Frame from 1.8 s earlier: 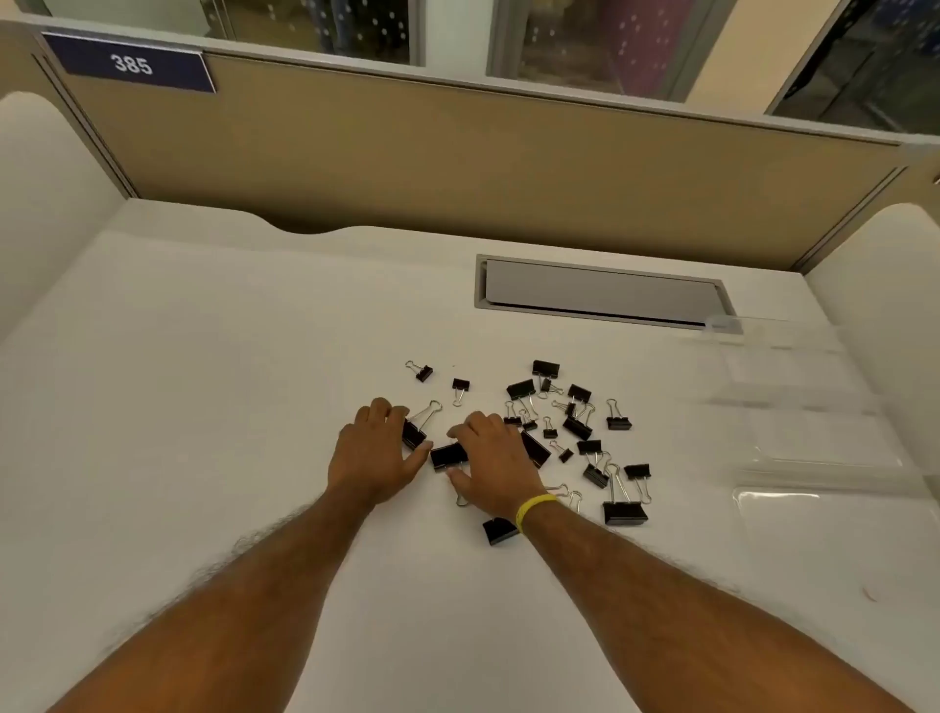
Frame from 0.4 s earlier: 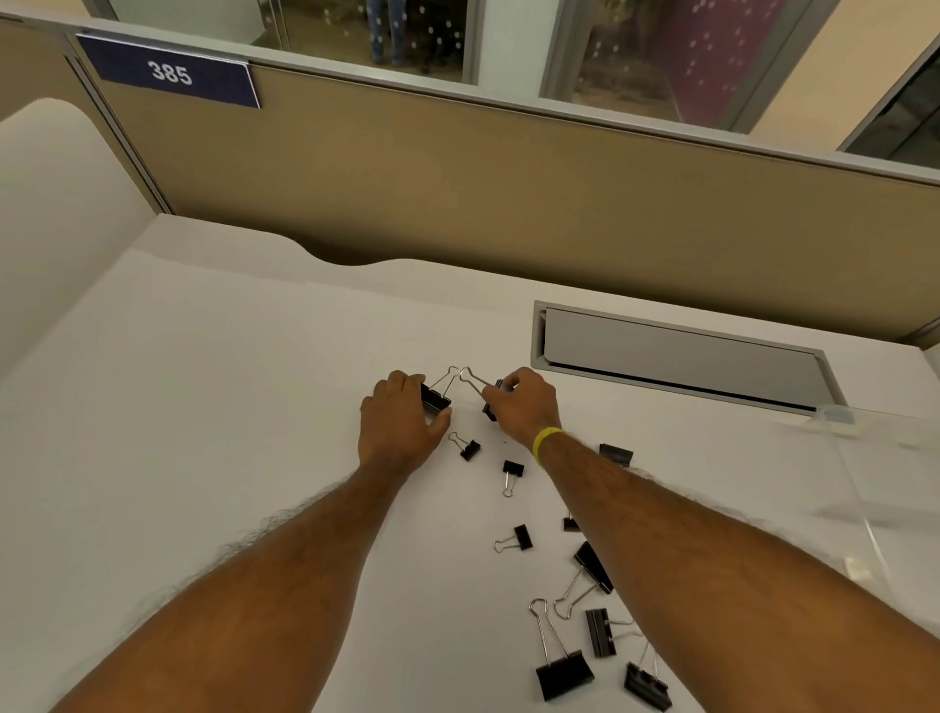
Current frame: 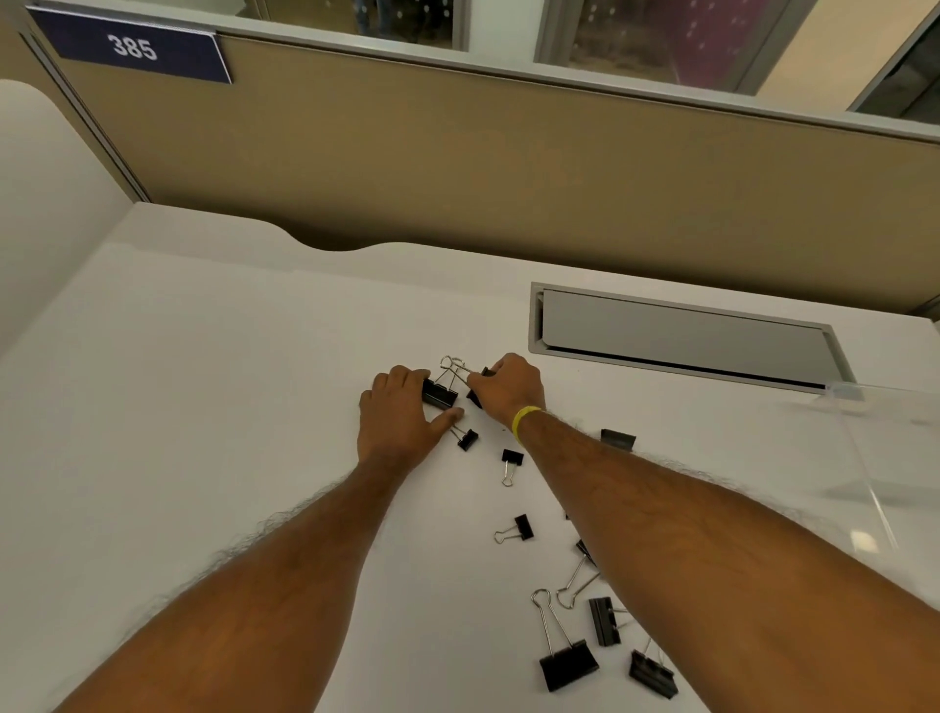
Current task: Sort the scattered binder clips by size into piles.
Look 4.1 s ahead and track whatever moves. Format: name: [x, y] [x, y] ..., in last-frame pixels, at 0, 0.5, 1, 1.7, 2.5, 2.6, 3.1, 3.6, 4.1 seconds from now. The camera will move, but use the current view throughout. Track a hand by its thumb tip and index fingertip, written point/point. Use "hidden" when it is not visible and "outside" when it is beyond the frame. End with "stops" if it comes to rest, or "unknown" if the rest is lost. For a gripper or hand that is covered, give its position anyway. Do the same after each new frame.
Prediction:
large black binder clip: [567, 663] [567, 663] [567, 663] [559, 663] [570, 640] [558, 630] [534, 614] [529, 610] [550, 620]
large black binder clip: [738, 661] [738, 661] [738, 661] [738, 661] [738, 661] [738, 661] [715, 671] [714, 655] [695, 665]
left hand: [458, 404]/[423, 371] [433, 430]/[405, 396] [469, 528]/[444, 476] [498, 646]/[475, 579] [569, 649]/[535, 603] [581, 654]/[553, 606] [552, 644]/[540, 605] [544, 640]/[537, 609] [549, 639]/[548, 625]
right hand: [475, 375]/[491, 379] [515, 397]/[522, 388] [546, 498]/[549, 472] [554, 671]/[585, 632] [554, 694]/[586, 642] [560, 699]/[588, 645] [693, 671]/[720, 639] [699, 663]/[740, 622] [667, 680]/[699, 646]

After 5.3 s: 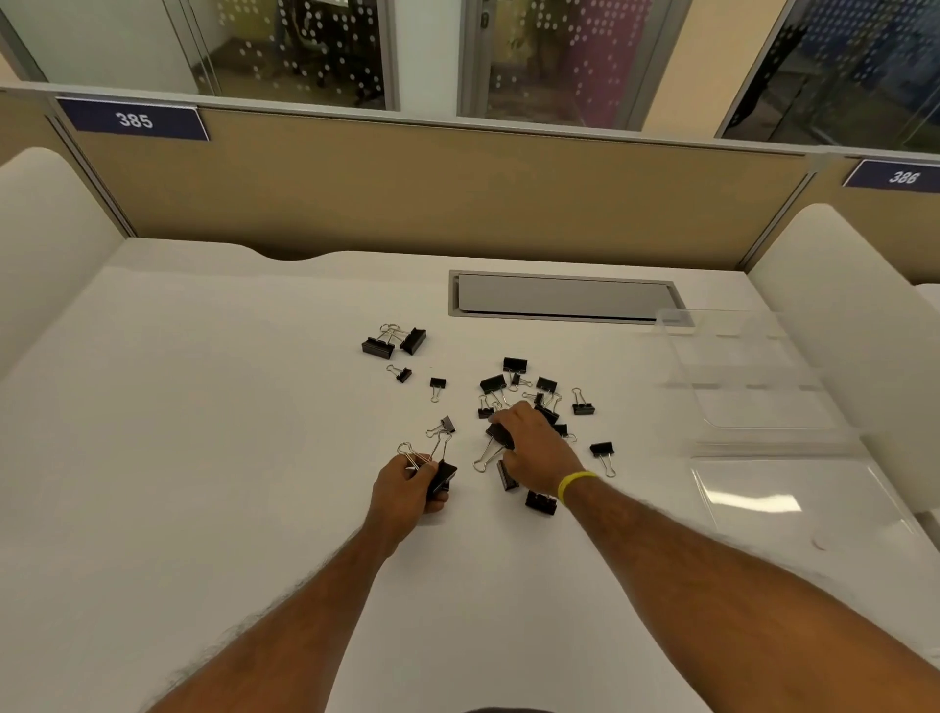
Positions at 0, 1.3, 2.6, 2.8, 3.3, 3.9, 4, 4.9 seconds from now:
large black binder clip: [441, 478] [428, 403] [394, 341] [392, 337] hidden hidden hidden hidden
large black binder clip: [416, 468] [403, 397] [383, 326] stops
large black binder clip: [499, 435] [458, 394] [415, 339] [419, 337] hidden hidden hidden hidden
small black binder clip: [438, 384] [438, 384] [438, 384] [438, 384] [438, 384] [438, 383] [437, 385] [393, 397]
left hand: [428, 464]/[432, 466] [416, 391]/[420, 396] [390, 320]/[378, 321] [383, 323]/[371, 316] [383, 398]/[373, 373] [391, 409]/[386, 391] [393, 409]/[390, 391] [387, 397]/[394, 389]
right hand: [511, 449]/[493, 417] [452, 385]/[456, 380] [426, 331]/[429, 327] [431, 337]/[435, 330] [447, 379]/[448, 361] [431, 391]/[441, 375] [429, 392]/[437, 382] [399, 383]/[407, 400]

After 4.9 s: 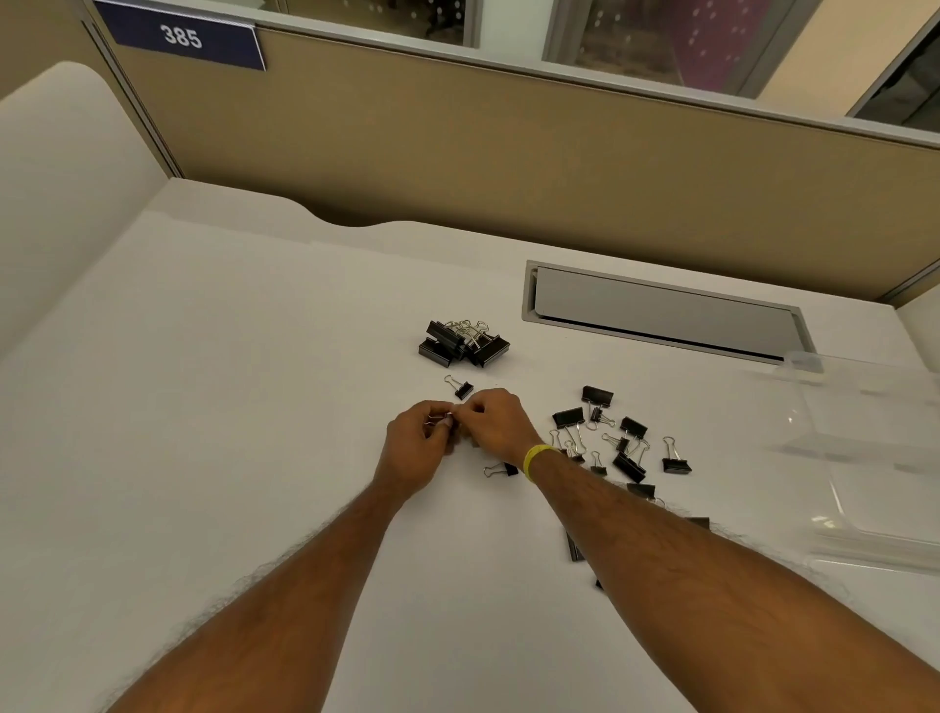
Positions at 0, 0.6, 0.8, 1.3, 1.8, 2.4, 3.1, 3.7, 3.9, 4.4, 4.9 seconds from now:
small black binder clip: [449, 419] [422, 430] [412, 445] [415, 522] [431, 566] stops
small black binder clip: [463, 390] [451, 403] [441, 429] [439, 510] [450, 560] stops
small black binder clip: [508, 469] [508, 469] [508, 469] [508, 469] [508, 469] [508, 465] [477, 535] stops
small black binder clip: [556, 453] [556, 453] [556, 453] [556, 453] [556, 453] [556, 453] [556, 453] [556, 453] [556, 453] [556, 453] [543, 472]
left hand: [443, 421]/[452, 411] [418, 429]/[418, 427] [405, 446]/[410, 446] [408, 518]/[411, 521] [426, 559]/[419, 553] [399, 540]/[404, 550] [403, 553]/[409, 561] [425, 567]/[426, 559] [449, 567]/[449, 550] [460, 533]/[462, 511] [442, 516]/[444, 495]
right hand: [459, 406]/[466, 426] [446, 410]/[450, 400] [438, 439]/[442, 425] [434, 528]/[442, 502] [441, 579]/[452, 548] [524, 490]/[506, 452] [475, 555]/[478, 530] [511, 584]/[508, 551] [542, 567]/[541, 541] [557, 494]/[572, 452] [532, 488]/[548, 467]

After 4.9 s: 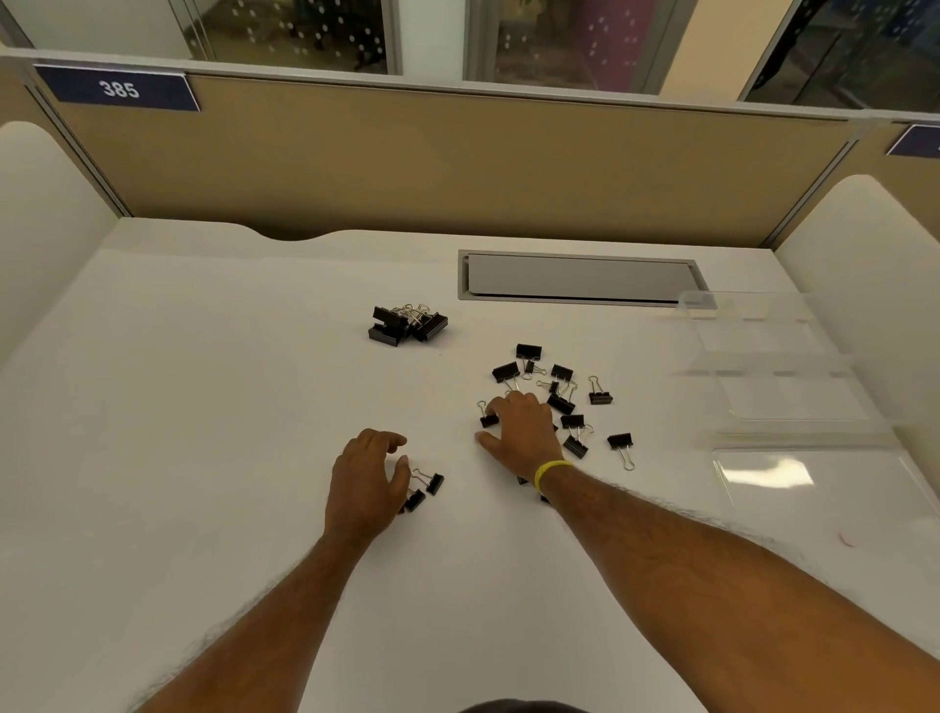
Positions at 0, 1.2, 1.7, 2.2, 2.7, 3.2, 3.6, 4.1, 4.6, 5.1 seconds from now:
small black binder clip: [489, 419] [403, 481] [414, 479] stops
tiny black binder clip: [514, 405] [514, 405] [514, 405] [499, 403] [462, 415] [459, 417] [452, 419] [444, 434] hidden hidden
tiny black binder clip: [534, 410] [534, 410] [534, 410] [534, 410] [534, 410] [474, 417] [469, 419] [460, 433] [468, 447] [477, 518]
tiny black binder clip: [549, 430] [549, 430] [549, 430] [522, 430] [494, 429] hidden hidden hidden hidden hidden
left hand: [402, 460]/[401, 443] [368, 502]/[367, 484] [381, 489]/[380, 473] [416, 446]/[417, 431] [441, 427]/[438, 399] [451, 424]/[459, 419] [452, 427]/[456, 422] [441, 438]/[441, 434] [433, 431]/[435, 430] [423, 443]/[426, 440]
right hand: [478, 430]/[491, 412] [402, 486]/[391, 478] [451, 452]/[450, 430] [471, 441]/[495, 405] [497, 431]/[506, 401] [463, 432]/[467, 415] [465, 435]/[468, 424] [467, 439]/[469, 431] [467, 462]/[467, 455] [476, 521]/[473, 515]

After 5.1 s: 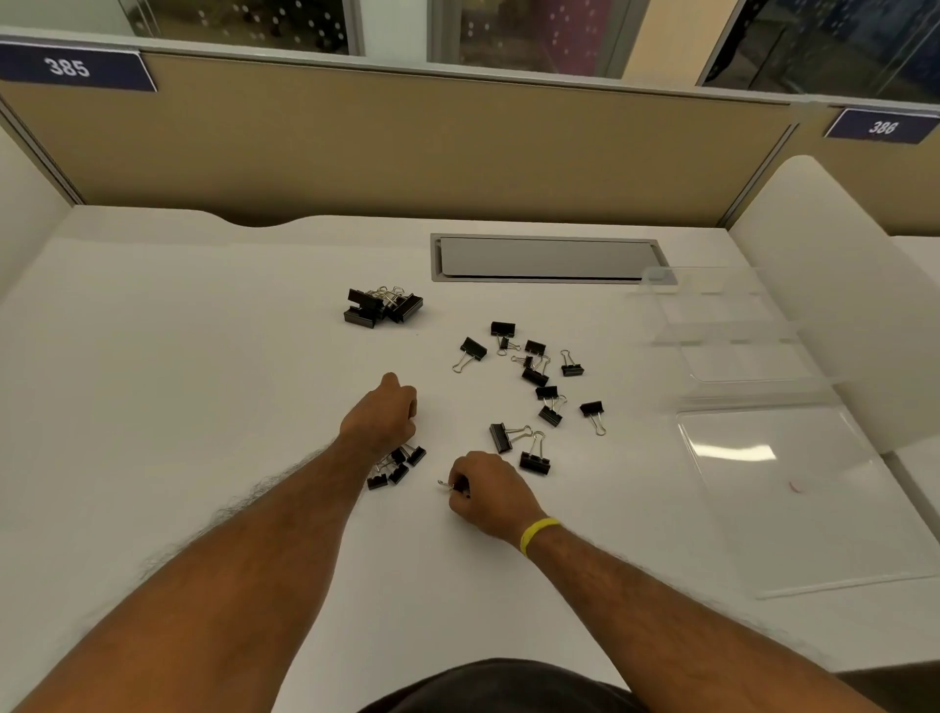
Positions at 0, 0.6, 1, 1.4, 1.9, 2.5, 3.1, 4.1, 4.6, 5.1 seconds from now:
tiny black binder clip: hidden [396, 412] [433, 518] [445, 523] stops
tiny black binder clip: [460, 485] [463, 509] stops
medium black binder clip: [501, 437] [501, 437] [501, 437] [501, 437] [501, 437] [505, 441] [486, 413] [352, 381] stops
medium black binder clip: [535, 463] [535, 463] [535, 463] [535, 463] [535, 463] [542, 482] [515, 428] [387, 380] stops
medium black binder clip: [473, 350] [473, 350] [473, 350] [473, 350] [473, 350] [473, 350] [473, 350] [473, 350] [467, 351] [421, 360]
left hand: [405, 420]/[407, 416] [404, 421]/[407, 411] [435, 526]/[432, 517] [458, 529]/[447, 517] [459, 500]/[456, 487] [510, 455]/[509, 416] [490, 406]/[484, 403] [368, 375]/[341, 367] [337, 366]/[334, 370] [347, 376]/[337, 371]
right hand: [459, 489]/[456, 484] [482, 492]/[481, 485] [465, 512]/[471, 485] [469, 527]/[470, 492] [529, 483]/[536, 453] [530, 490]/[542, 476] [496, 430]/[505, 411] [376, 394]/[382, 367] [480, 365]/[452, 347] [407, 370]/[418, 363]

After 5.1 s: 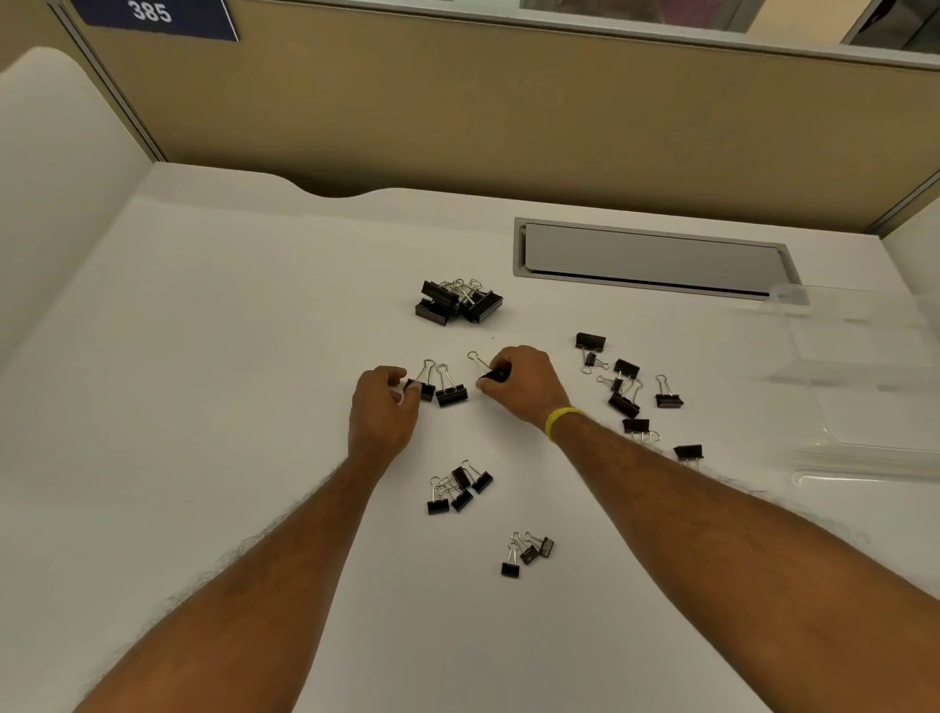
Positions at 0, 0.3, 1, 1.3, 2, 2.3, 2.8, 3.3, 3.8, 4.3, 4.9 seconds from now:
medium black binder clip: [496, 373] [473, 386] [478, 385] [478, 385] [478, 385] [478, 385] [478, 385] [478, 385] [478, 385] hidden hidden
medium black binder clip: [590, 341] [590, 341] [585, 335] [583, 329] [555, 388] [548, 407] [546, 418] [517, 415] [448, 391] [422, 375] [434, 397]
medium black binder clip: [624, 404] [624, 404] [624, 404] [624, 404] [624, 404] [624, 404] [624, 404] [589, 426] [542, 411] [471, 382] [468, 394]
left hand: [414, 384]/[403, 374] [419, 390]/[407, 374] [422, 377]/[414, 363] [460, 373]/[457, 354] [555, 375]/[564, 369] [545, 392]/[551, 385] [546, 410]/[550, 399] [516, 410]/[518, 395] [451, 385]/[449, 376] [440, 370]/[429, 368] [447, 405]/[441, 382]
right hand: [479, 382]/[491, 374] [477, 370]/[490, 362] [575, 338]/[587, 323] [574, 330]/[576, 325] [582, 380]/[575, 394] [663, 413]/[655, 408] [627, 417]/[630, 407] [578, 435]/[588, 407] [527, 419]/[527, 401] [459, 396]/[462, 378] [457, 412]/[456, 383]

